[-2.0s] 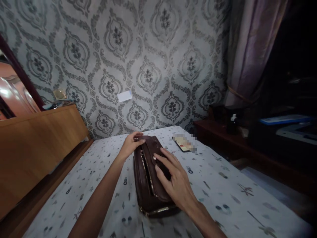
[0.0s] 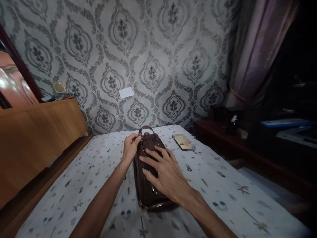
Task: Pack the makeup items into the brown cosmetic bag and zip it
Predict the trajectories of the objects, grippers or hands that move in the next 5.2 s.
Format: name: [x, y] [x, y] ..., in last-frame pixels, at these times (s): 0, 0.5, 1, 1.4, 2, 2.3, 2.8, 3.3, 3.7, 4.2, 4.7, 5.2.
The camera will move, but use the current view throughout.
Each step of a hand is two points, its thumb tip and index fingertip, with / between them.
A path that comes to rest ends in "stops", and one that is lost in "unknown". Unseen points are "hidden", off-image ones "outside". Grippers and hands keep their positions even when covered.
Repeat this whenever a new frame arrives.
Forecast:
left hand: [142, 137]/[140, 141] [151, 140]/[150, 137] [159, 136]/[155, 138] [161, 141]/[157, 144] [145, 141]/[141, 142] [143, 141]/[141, 144] [146, 146]/[142, 149] [154, 144]/[152, 138] [160, 143]/[157, 144] [160, 142]/[155, 146] [163, 147]/[157, 149] [159, 151]/[159, 150]
right hand: [144, 169]/[140, 159] [144, 170]/[140, 159] [145, 169]/[140, 159] [145, 168]/[140, 159] [149, 170]/[145, 159] [149, 169]/[145, 160] [149, 168]/[146, 158] [162, 175]/[159, 162] [166, 176]/[161, 164] [175, 174]/[163, 160] [174, 172]/[165, 159] [168, 188]/[172, 164]

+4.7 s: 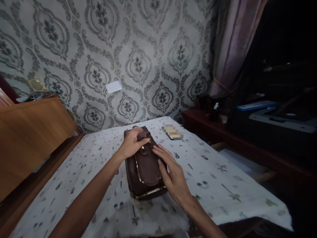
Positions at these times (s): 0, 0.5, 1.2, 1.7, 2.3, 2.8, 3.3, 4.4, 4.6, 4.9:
brown leather cosmetic bag: [143, 162] [143, 160] [139, 160] [137, 158] [137, 163] [137, 163] stops
left hand: [149, 138]/[144, 141] [146, 142]/[146, 141] [136, 149]/[137, 138] [130, 151]/[131, 138] [131, 162]/[126, 146] [143, 178]/[140, 175] [142, 175]/[144, 171] [141, 159]/[142, 150] [145, 162]/[146, 155] [140, 158]/[144, 152]
right hand: [160, 160]/[151, 149] [155, 176]/[158, 153] [144, 183]/[141, 166] [149, 174]/[135, 169] [146, 179]/[143, 159] [148, 175]/[143, 162] [153, 167]/[147, 160] [151, 154]/[143, 148] [148, 145]/[143, 144] [149, 149]/[144, 147]

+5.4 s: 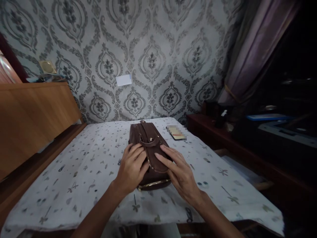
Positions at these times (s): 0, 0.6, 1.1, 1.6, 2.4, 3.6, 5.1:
left hand: [146, 158]/[151, 155] [149, 162]/[146, 168] [149, 163]/[146, 168] [149, 163]/[141, 143] [140, 142]/[143, 132] [141, 133]/[140, 135] [158, 133]/[158, 135]
right hand: [167, 163]/[155, 153] [167, 165]/[162, 150] [164, 162]/[165, 143] [164, 155]/[162, 140] [155, 157]/[154, 148] [150, 158]/[153, 149] [160, 164]/[163, 151]

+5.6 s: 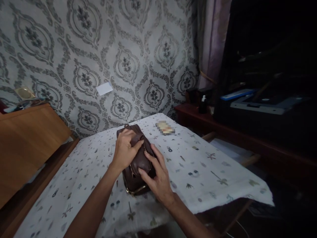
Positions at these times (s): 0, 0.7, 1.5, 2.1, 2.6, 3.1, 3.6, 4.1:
left hand: [142, 139]/[140, 146] [143, 143]/[140, 150] [143, 142]/[140, 150] [143, 143]/[142, 148] [143, 143]/[143, 147] [146, 152]/[146, 147] [142, 156]/[147, 146] [144, 156]/[147, 147]
right hand: [143, 167]/[143, 153] [143, 176]/[151, 153] [153, 163]/[152, 141] [160, 162]/[147, 139] [160, 160]/[147, 139] [151, 156]/[153, 140] [158, 166]/[150, 164] [163, 165]/[150, 167]

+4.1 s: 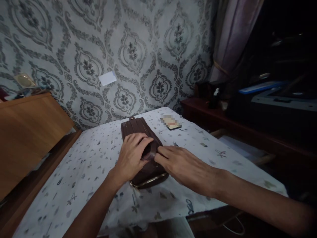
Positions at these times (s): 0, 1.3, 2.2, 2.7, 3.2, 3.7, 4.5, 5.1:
brown leather cosmetic bag: [142, 151] [141, 150] [140, 150] [136, 148] [136, 150] [135, 147] [136, 148] [136, 150]
left hand: [151, 150]/[155, 141] [153, 144]/[156, 142] [131, 150]/[132, 141] [127, 142]/[131, 144] [128, 146]/[133, 148] [133, 161]/[137, 156] [131, 155]/[132, 157] [134, 161]/[133, 168]
right hand: [171, 161]/[158, 162] [157, 160]/[158, 144] [146, 160]/[154, 143] [137, 159]/[149, 139] [137, 159]/[149, 140] [137, 161]/[149, 141] [140, 164]/[150, 142] [141, 165]/[151, 143]

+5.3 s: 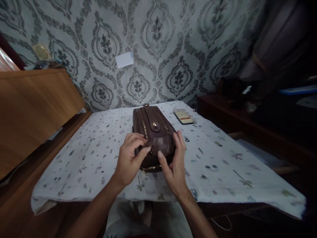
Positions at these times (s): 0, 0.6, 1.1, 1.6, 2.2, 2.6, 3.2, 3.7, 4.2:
brown leather cosmetic bag: [152, 136] [154, 136] [158, 135] [159, 135] [159, 134] [159, 133] [156, 134] stops
left hand: [149, 145]/[149, 149] [151, 150]/[152, 151] [171, 138]/[174, 135] [172, 135]/[170, 136] [177, 142]/[173, 147] [175, 153]/[179, 155] [149, 150]/[152, 145] [149, 154]/[153, 153] [147, 163]/[157, 158]
right hand: [159, 151]/[173, 132] [169, 151]/[178, 134] [173, 149]/[179, 136] [170, 150]/[176, 135] [169, 150]/[176, 135] [173, 153]/[177, 135] [162, 152]/[178, 136] [161, 151]/[177, 136] [165, 152]/[177, 137]

